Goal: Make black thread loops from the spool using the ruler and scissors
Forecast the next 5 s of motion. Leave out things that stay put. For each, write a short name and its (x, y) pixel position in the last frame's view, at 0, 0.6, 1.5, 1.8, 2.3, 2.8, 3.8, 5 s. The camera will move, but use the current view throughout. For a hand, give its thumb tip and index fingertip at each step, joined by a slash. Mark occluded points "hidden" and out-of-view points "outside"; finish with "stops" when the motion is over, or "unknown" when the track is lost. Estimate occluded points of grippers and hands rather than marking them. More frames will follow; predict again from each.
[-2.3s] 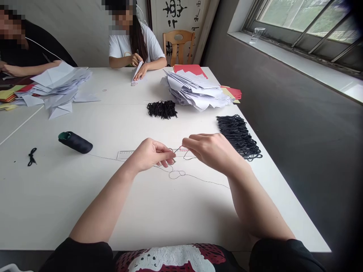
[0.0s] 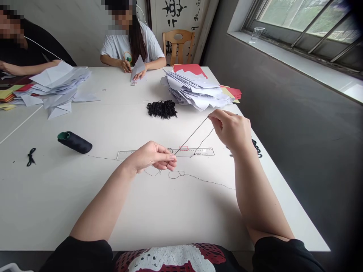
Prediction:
small metal scissors: (163, 157) (163, 157) (163, 157) (163, 157) (165, 167) (169, 163) (170, 162) (165, 193)
long black thread strand: (192, 135) (190, 136) (186, 139) (186, 138) (188, 139) (189, 146) (189, 147) (184, 154)
left hand: (179, 156)/(176, 163) (176, 154)/(173, 160) (163, 140)/(161, 146) (164, 141)/(163, 146) (167, 143)/(164, 148) (168, 145)/(166, 150) (168, 147)/(166, 153) (166, 149)/(164, 153)
right hand: (216, 116)/(212, 122) (207, 124)/(203, 123) (176, 163)/(168, 165) (171, 161)/(165, 152) (180, 164)/(175, 166) (172, 179)/(185, 173) (171, 174)/(186, 170) (168, 184)/(172, 185)

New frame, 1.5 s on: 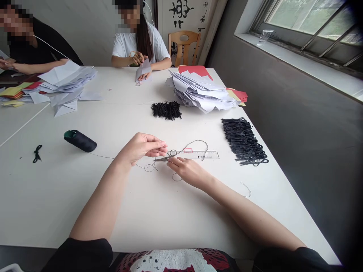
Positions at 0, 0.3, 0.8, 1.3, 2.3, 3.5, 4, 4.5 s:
small metal scissors: (167, 158) (167, 158) (172, 170) (179, 168) (178, 166) (170, 196) stops
long black thread strand: (193, 142) (193, 141) (194, 142) (195, 149) (195, 150) (190, 157) (198, 150) (179, 172)
left hand: (169, 143)/(167, 148) (171, 144)/(169, 149) (173, 145)/(170, 150) (174, 147)/(172, 153) (174, 149)/(172, 156) (172, 151)/(170, 156) (175, 160)/(172, 165) (176, 136)/(176, 149)
right hand: (181, 165)/(172, 167) (175, 163)/(170, 154) (184, 167)/(179, 168) (178, 182)/(191, 177) (177, 178)/(192, 173) (172, 187)/(176, 188) (179, 164)/(180, 170) (178, 157)/(177, 159)

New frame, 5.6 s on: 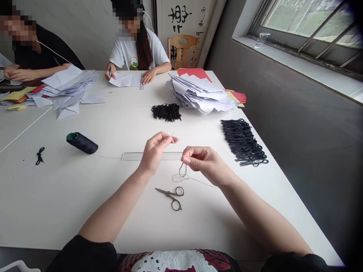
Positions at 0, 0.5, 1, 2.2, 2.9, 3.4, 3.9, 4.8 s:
long black thread strand: (182, 168) (183, 164) (182, 165) (182, 165) (181, 164) (192, 138) (201, 128) (203, 123)
left hand: (173, 137)/(173, 144) (188, 147)/(189, 154) (191, 148)/(193, 150) (191, 149)/(190, 156) (188, 148)/(189, 152) (180, 144)/(176, 150) (164, 138)/(162, 142) (141, 136)/(137, 138)
right hand: (182, 155)/(183, 160) (190, 142)/(188, 149) (189, 143)/(189, 148) (186, 145)/(185, 150) (187, 144)/(186, 148) (222, 122)/(224, 130) (270, 113)/(269, 115) (303, 113)/(310, 110)

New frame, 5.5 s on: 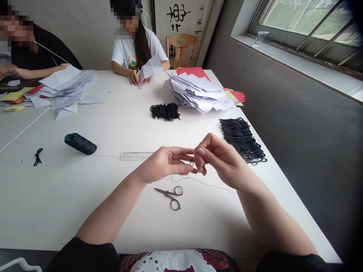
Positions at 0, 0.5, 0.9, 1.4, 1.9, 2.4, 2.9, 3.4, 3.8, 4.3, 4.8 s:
long black thread strand: (192, 163) (196, 141) (201, 139) (200, 138) (200, 137) (179, 146) (164, 152) (164, 155) (164, 156) (164, 156) (168, 140)
left hand: (195, 168)/(200, 156) (169, 157)/(166, 161) (161, 161)/(160, 165) (152, 162)/(150, 164) (149, 162)/(147, 165) (145, 142)/(147, 135) (164, 137)/(164, 139) (166, 138)/(164, 142) (167, 140)/(167, 142) (166, 139)/(165, 144) (169, 142)/(168, 145)
right hand: (201, 149)/(204, 156) (259, 112)/(263, 115) (281, 111)/(286, 110) (280, 109)/(280, 110) (281, 108)/(283, 110) (194, 105)/(198, 109) (157, 131)/(160, 136) (159, 137)/(159, 136) (161, 135)/(161, 140) (159, 137)/(160, 140) (171, 123)/(174, 131)

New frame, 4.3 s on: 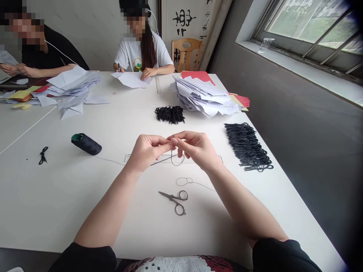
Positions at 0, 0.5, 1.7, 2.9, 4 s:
small metal scissors: (175, 199) (175, 199) (175, 199) (175, 199) (161, 205)
long black thread strand: (174, 160) (179, 144) (185, 136) (181, 140) (174, 152)
left hand: (177, 143)/(175, 148) (180, 146)/(178, 149) (167, 154)/(163, 156) (142, 165)/(140, 169) (139, 156)/(138, 158)
right hand: (170, 141)/(170, 144) (184, 127)/(185, 135) (220, 108)/(223, 113) (235, 109)/(233, 113) (176, 205)/(168, 202)

